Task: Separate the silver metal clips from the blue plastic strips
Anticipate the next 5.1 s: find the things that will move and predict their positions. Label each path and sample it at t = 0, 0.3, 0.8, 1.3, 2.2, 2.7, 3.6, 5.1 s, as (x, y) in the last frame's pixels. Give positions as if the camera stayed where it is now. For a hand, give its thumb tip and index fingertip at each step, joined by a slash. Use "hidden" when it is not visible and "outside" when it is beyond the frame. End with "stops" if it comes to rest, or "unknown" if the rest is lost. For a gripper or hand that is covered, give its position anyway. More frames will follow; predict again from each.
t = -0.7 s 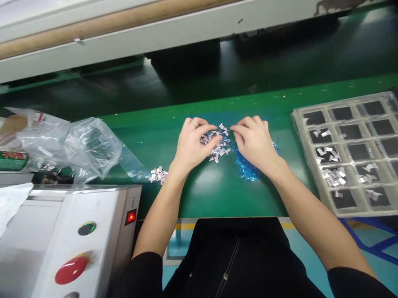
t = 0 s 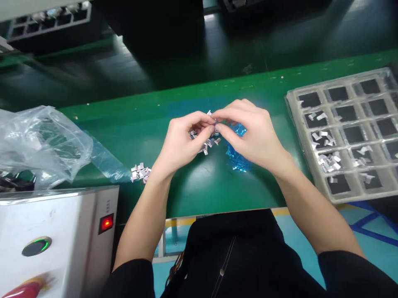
small silver metal clip: (215, 125) (215, 122) (220, 123) (219, 117) (297, 113) hidden hidden hidden
small silver metal clip: hidden hidden hidden hidden hidden hidden (219, 122) (216, 106)
left hand: (216, 127)/(216, 126) (220, 124)/(217, 119) (231, 125)/(223, 121) (229, 121)/(218, 116) (291, 119)/(295, 110) (348, 119)/(363, 115) (222, 123)/(215, 124) (216, 110)/(216, 108)
right hand: (220, 122)/(210, 123) (225, 119)/(220, 124) (230, 118)/(227, 121) (233, 119)/(233, 127) (222, 123)/(215, 125) (208, 135)/(214, 134) (224, 115)/(221, 119) (227, 123)/(222, 125)

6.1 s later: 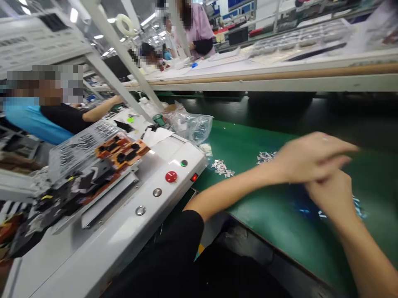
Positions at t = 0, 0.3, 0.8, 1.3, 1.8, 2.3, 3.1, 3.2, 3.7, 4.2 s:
small silver metal clip: hidden (295, 158) (295, 161) (293, 161) (291, 159) (293, 160) (296, 165) (296, 164) (297, 165) (297, 168)
left hand: (330, 153)/(332, 154) (302, 162)/(292, 162) (303, 161)/(292, 163) (305, 160)/(290, 163) (302, 159)/(288, 162) (304, 160)/(289, 163) (307, 165)/(290, 168) (308, 166)/(291, 168) (309, 168)/(293, 168) (308, 170)/(291, 171)
right hand: (300, 167)/(302, 166) (299, 163)/(298, 162) (300, 164)/(298, 166) (296, 166)/(294, 168) (306, 168)/(306, 170) (310, 173)/(310, 175) (302, 170)/(302, 174) (302, 170)/(302, 174) (312, 170)/(311, 173) (296, 176)/(296, 181)

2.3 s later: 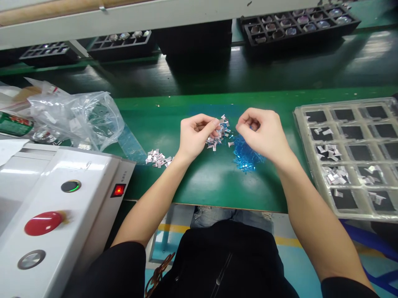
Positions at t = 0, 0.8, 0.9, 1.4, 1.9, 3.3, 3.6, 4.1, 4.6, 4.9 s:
small silver metal clip: (220, 122) (223, 125) (224, 125) (224, 125) (226, 128) hidden hidden hidden hidden hidden
left hand: (227, 118)/(219, 126) (231, 123)/(222, 130) (232, 123)/(223, 130) (233, 125)/(223, 129) (233, 127)/(223, 133) outside/(368, 118) (258, 92)/(261, 91) (228, 145)/(228, 145) (228, 143)/(226, 144) (230, 141)/(225, 141)
right hand: (239, 128)/(238, 131) (232, 128)/(232, 133) (232, 128)/(232, 132) (239, 126)/(239, 129) (228, 136)/(229, 142) (239, 127)/(237, 126) (259, 95)/(257, 102) (276, 71)/(265, 105) (250, 98)/(252, 115) (232, 133)/(235, 135)

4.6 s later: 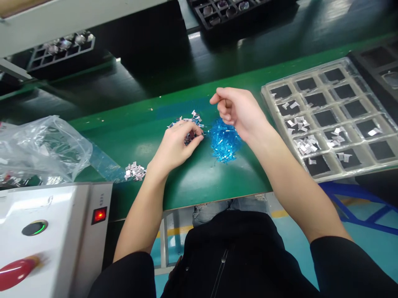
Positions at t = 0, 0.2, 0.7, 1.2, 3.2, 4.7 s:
small silver metal clip: (203, 135) (201, 132) (200, 128) (199, 128) hidden hidden
left hand: (202, 138)/(200, 139) (201, 135)/(197, 137) (207, 132)/(199, 129) (204, 129)/(197, 129) (297, 104)/(296, 105) (191, 118)/(188, 121)
right hand: (207, 86)/(214, 104) (200, 127)/(204, 128) (202, 129)/(204, 126) (205, 124)/(207, 125) (209, 111)/(206, 119) (195, 118)/(196, 127)

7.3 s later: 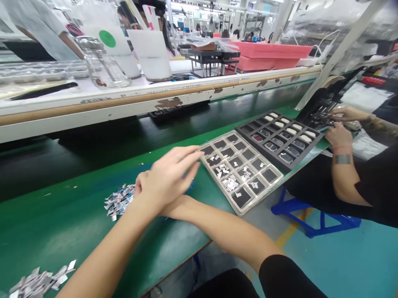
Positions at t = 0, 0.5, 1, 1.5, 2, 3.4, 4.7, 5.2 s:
small silver metal clip: hidden (133, 185) (127, 184) (121, 188) (110, 189) hidden hidden hidden
left hand: (196, 164)/(205, 157) (134, 188)/(135, 188) (127, 189)/(132, 186) (120, 189)/(121, 185) (112, 188)/(112, 186) (153, 150)/(156, 149) (136, 184)/(132, 189) (128, 180)/(129, 181)

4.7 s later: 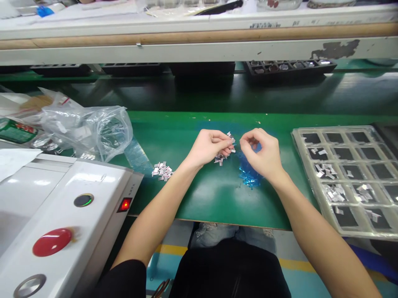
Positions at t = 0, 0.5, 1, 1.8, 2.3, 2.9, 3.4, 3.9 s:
small silver metal clip: (233, 141) (230, 137) (343, 183) hidden hidden hidden hidden hidden
left hand: (238, 142)/(232, 145) (235, 135)/(229, 136) (333, 179)/(337, 185) unknown
right hand: (244, 141)/(242, 146) (244, 151)/(238, 148) (228, 149)/(230, 150) (225, 146)/(230, 138) (228, 145)/(231, 142) (242, 139)/(238, 142) (241, 145)/(240, 152) (234, 146)/(232, 149)

